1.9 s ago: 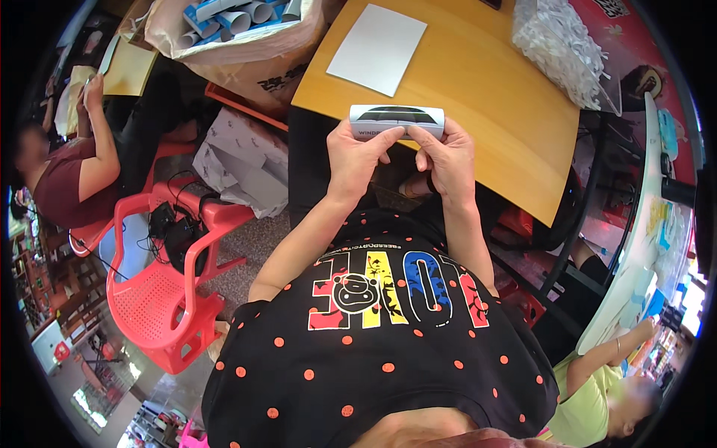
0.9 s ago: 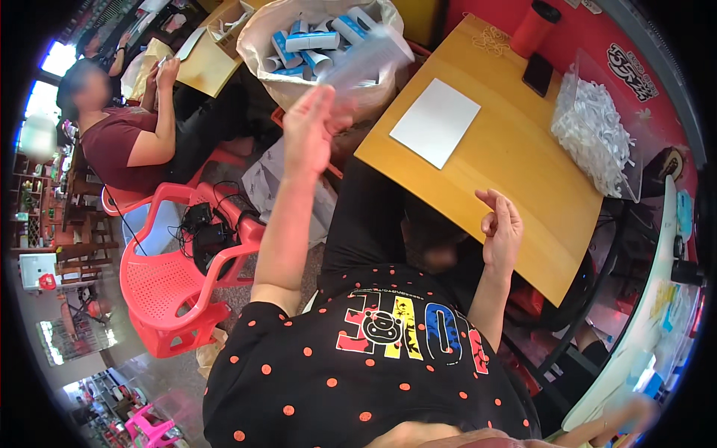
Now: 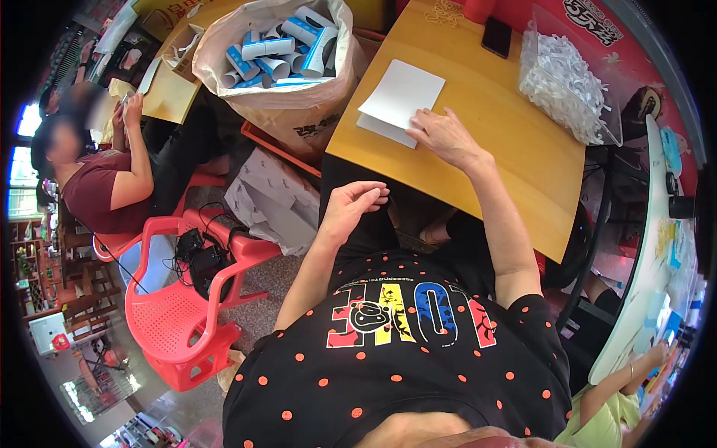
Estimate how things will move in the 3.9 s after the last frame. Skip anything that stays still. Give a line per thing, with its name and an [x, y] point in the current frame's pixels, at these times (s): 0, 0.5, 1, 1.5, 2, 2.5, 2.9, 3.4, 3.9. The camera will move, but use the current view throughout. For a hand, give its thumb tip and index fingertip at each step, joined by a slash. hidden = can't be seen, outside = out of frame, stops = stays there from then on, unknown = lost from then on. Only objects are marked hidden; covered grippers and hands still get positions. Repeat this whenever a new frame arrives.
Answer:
printed paper umbrella sleeve: [400, 97] [389, 144] [407, 188] [426, 179] [432, 184] [425, 183] [420, 185] stops
left hand: [377, 191]/[384, 186] [347, 146]/[377, 149] [386, 193]/[391, 185] [376, 186]/[383, 166] [397, 201]/[406, 196] [398, 198]/[402, 196] [390, 188]/[403, 185] [388, 188]/[404, 187] [391, 188]/[409, 189]
right hand: [414, 132]/[420, 126] [440, 160]/[434, 152] [449, 193]/[446, 196] [459, 182]/[456, 178] [460, 184]/[461, 181] [455, 182]/[458, 177] [448, 187]/[449, 180] [447, 190]/[446, 184] [445, 187]/[441, 183]

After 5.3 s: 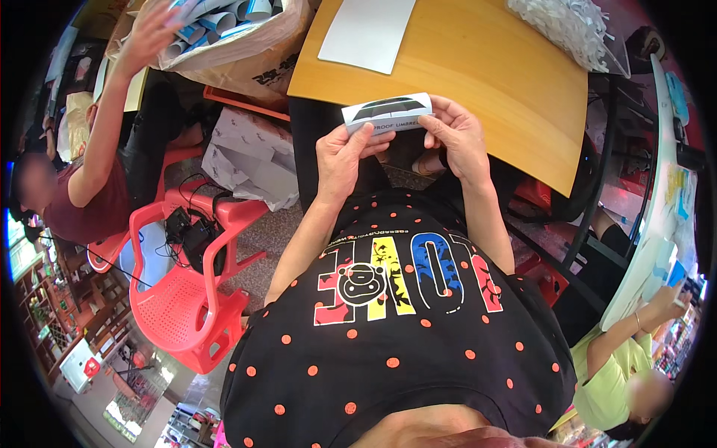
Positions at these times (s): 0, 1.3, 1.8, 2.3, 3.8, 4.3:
printed paper umbrella sleeve: [388, 114] [385, 111] [380, 115] [387, 125] [405, 98] [384, 91]
left hand: [367, 124]/[378, 120] [380, 130]/[385, 120] [376, 138]/[375, 125] [382, 148]/[379, 135] [391, 121]/[395, 109] [349, 97]/[366, 94]
right hand: [423, 117]/[419, 106] [432, 121]/[432, 116] [440, 106]/[440, 107] [431, 128]/[434, 132] [593, 24]/[585, 14] [451, 94]/[454, 91]

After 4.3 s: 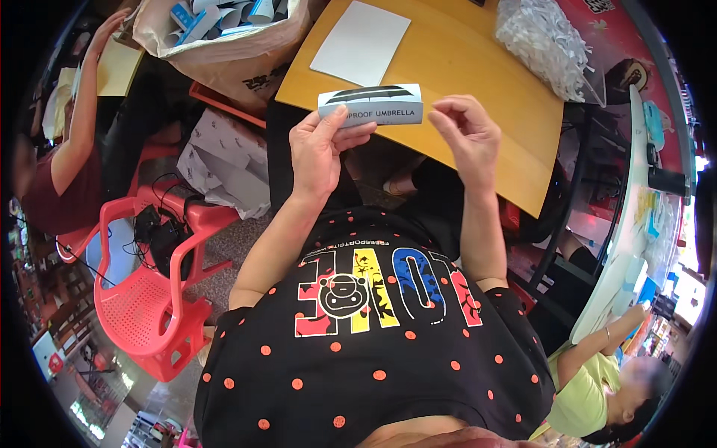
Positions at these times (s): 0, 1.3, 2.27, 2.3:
printed paper umbrella sleeve: [371, 105] [389, 122] outside outside
left hand: [337, 108]/[353, 106] [387, 131]/[380, 123] [191, 35]/[161, 33] [197, 36]/[157, 37]
right hand: [433, 113]/[437, 110] [404, 128]/[404, 122] [427, 123]/[412, 125] [423, 123]/[409, 125]

